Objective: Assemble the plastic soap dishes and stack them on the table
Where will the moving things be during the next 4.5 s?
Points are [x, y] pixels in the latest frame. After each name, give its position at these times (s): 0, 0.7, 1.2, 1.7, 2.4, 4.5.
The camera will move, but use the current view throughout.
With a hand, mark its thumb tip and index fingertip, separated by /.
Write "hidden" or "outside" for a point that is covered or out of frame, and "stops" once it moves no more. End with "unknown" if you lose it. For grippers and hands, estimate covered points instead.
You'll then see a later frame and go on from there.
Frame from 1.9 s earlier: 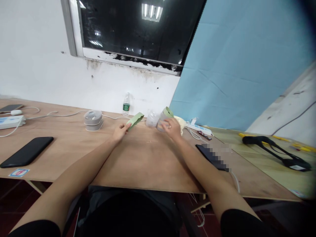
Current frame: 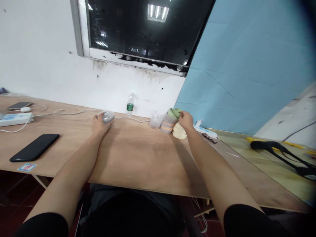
gray soap dish shell: [108, 118] [108, 118] [108, 118] [129, 125] [144, 137] [142, 137]
clear soap dish lid: [108, 115] [108, 114] [108, 115] [129, 121] hidden [158, 116]
left hand: [112, 122]/[104, 114] [112, 122]/[103, 114] [112, 122]/[104, 114] [129, 131]/[127, 119] [140, 146]/[137, 122] [140, 147]/[139, 130]
right hand: [179, 115]/[178, 113] [180, 116]/[178, 117] [179, 114]/[180, 113] [143, 139]/[141, 134] unknown

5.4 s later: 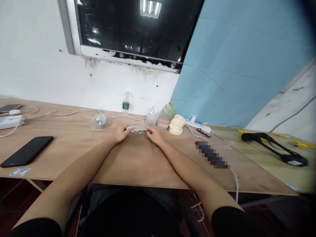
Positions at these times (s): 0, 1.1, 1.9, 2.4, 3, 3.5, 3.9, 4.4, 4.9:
gray soap dish shell: [138, 129] [135, 127] [135, 131] [135, 131] [136, 130] [140, 129] [139, 125] [139, 125] [155, 129]
gray soap dish shell: [99, 123] [99, 123] [99, 123] [99, 123] [99, 123] [99, 123] [101, 120] [113, 123] [122, 127]
cream soap dish tray: [138, 132] hidden [182, 116] stops
clear soap dish lid: [100, 120] [100, 120] [100, 120] [100, 120] [100, 120] [100, 120] [101, 118] [114, 121] [122, 125]
left hand: [133, 127]/[133, 130] [132, 128]/[130, 127] [134, 132]/[131, 130] [134, 133]/[131, 130] [134, 131]/[132, 130] [128, 126]/[125, 120] [107, 123]/[97, 118] [115, 127]/[110, 121] unknown

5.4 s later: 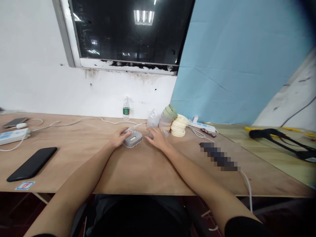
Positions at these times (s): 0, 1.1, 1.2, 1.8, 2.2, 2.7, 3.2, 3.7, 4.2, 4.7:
gray soap dish shell: [133, 138] [134, 139] [134, 138] [135, 136] [139, 130] [131, 125] [131, 130] [138, 138] stops
cream soap dish tray: [133, 140] [134, 139] [133, 139] [134, 137] [140, 134] [137, 135] [157, 122] [174, 119] [167, 121] [200, 118]
clear soap dish lid: [132, 135] [154, 103] [148, 108] [138, 128] [139, 128] stops
left hand: [130, 133]/[129, 128] [133, 134]/[131, 134] [134, 136]/[131, 134] [137, 142]/[133, 132] [133, 131]/[134, 134] [125, 125]/[129, 128] [128, 126]/[131, 130] [140, 144]/[137, 140] stops
right hand: [147, 136]/[147, 129] [158, 111]/[158, 111] [151, 117]/[151, 117] [141, 127]/[139, 125] [145, 132]/[147, 130] [149, 134]/[148, 130] [160, 129]/[162, 120] [178, 128]/[182, 122] [174, 127]/[176, 123] [198, 127]/[200, 126]

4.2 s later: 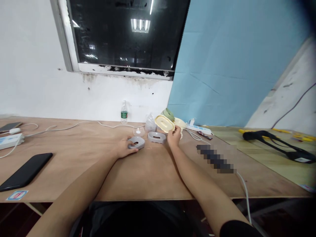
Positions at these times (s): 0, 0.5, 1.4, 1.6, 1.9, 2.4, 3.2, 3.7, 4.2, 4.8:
gray soap dish shell: [136, 143] [136, 143] [136, 143] [136, 143] [136, 143] [136, 143] [142, 140] [146, 139] [153, 134] [161, 129]
cream soap dish tray: [164, 124] [196, 121] [188, 116] [188, 116] [180, 120] stops
left hand: [138, 150]/[135, 146] [137, 150]/[135, 145] [137, 151]/[135, 145] [137, 151]/[134, 145] [137, 151]/[135, 146] [137, 151]/[135, 146] [134, 138]/[136, 138] [138, 145]/[136, 134] [139, 147]/[138, 141] [139, 148]/[138, 144]
right hand: [171, 130]/[173, 126] [194, 130]/[196, 129] [187, 124]/[189, 120] [185, 123]/[186, 119] [181, 124]/[181, 120] [179, 123]/[180, 120] [149, 144]/[147, 136] [155, 134]/[155, 136] unknown

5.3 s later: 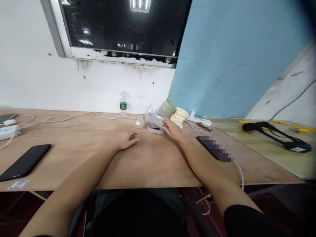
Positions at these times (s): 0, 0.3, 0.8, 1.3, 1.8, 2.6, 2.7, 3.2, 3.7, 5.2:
gray soap dish shell: [157, 120] [156, 123] [157, 126] stops
left hand: [139, 139]/[138, 135] [139, 140]/[138, 136] [139, 140]/[138, 136] [136, 137]/[136, 136] [120, 127]/[120, 125] [121, 131]/[120, 126] [122, 130]/[120, 126] [122, 129]/[120, 127] [122, 132]/[120, 129] [122, 132]/[121, 129]

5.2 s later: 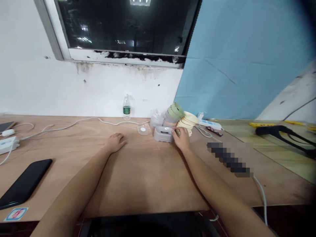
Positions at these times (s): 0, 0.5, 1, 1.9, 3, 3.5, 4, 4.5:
gray soap dish shell: [163, 132] [165, 132] [165, 132] [164, 131] [144, 146] [144, 147] [143, 147] [137, 145]
cream soap dish tray: [191, 117] [190, 118] [197, 111] [146, 152] [145, 154] [145, 154] [144, 149] [137, 147]
left hand: [126, 141]/[124, 137] [126, 141]/[124, 136] [126, 140]/[124, 137] [140, 152]/[140, 148] [140, 159]/[139, 140] [140, 158]/[139, 141] [140, 158]/[139, 141] [134, 155]/[132, 139]
right hand: [173, 130]/[174, 128] [189, 121]/[192, 118] [195, 119]/[197, 117] [168, 137]/[168, 131] [153, 152]/[150, 148] [152, 153]/[148, 150] [150, 149]/[147, 145] [147, 137]/[143, 134]

